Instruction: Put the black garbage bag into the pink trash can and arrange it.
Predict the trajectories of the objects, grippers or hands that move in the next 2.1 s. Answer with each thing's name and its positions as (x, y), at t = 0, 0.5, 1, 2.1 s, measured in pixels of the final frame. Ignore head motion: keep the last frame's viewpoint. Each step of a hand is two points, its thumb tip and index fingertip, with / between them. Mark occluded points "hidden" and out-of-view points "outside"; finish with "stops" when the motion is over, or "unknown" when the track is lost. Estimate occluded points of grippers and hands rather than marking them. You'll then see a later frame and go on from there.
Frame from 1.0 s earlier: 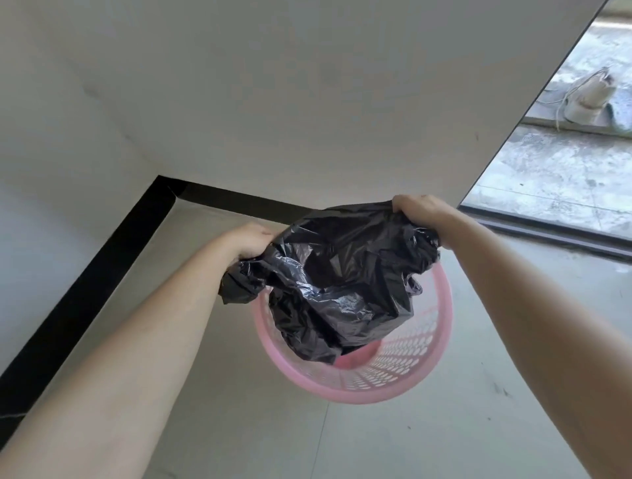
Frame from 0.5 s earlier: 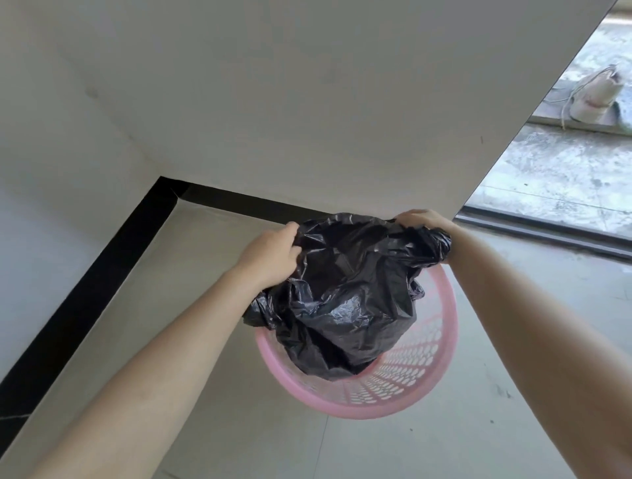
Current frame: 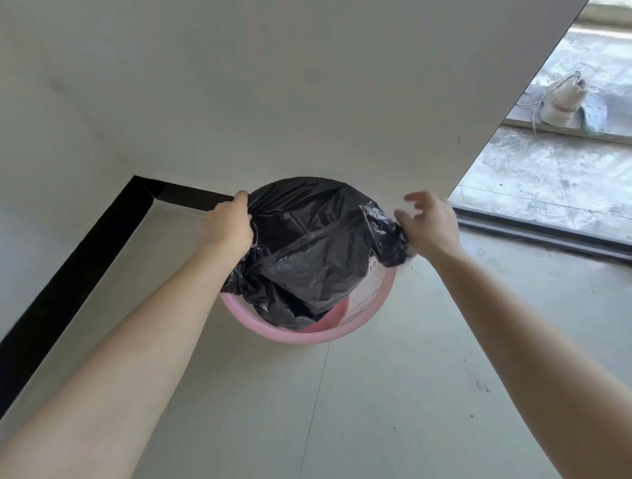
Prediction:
black garbage bag: (306, 251) (317, 233) (322, 242) (313, 253)
pink plastic trash can: (310, 275) (314, 256) (323, 264) (313, 265)
left hand: (245, 213)/(243, 203) (231, 223)/(228, 204) (307, 279)/(303, 261) (259, 285)/(225, 247)
right hand: (397, 207)/(403, 200) (421, 279)/(409, 272) (392, 275)/(410, 242) (391, 250)/(399, 210)

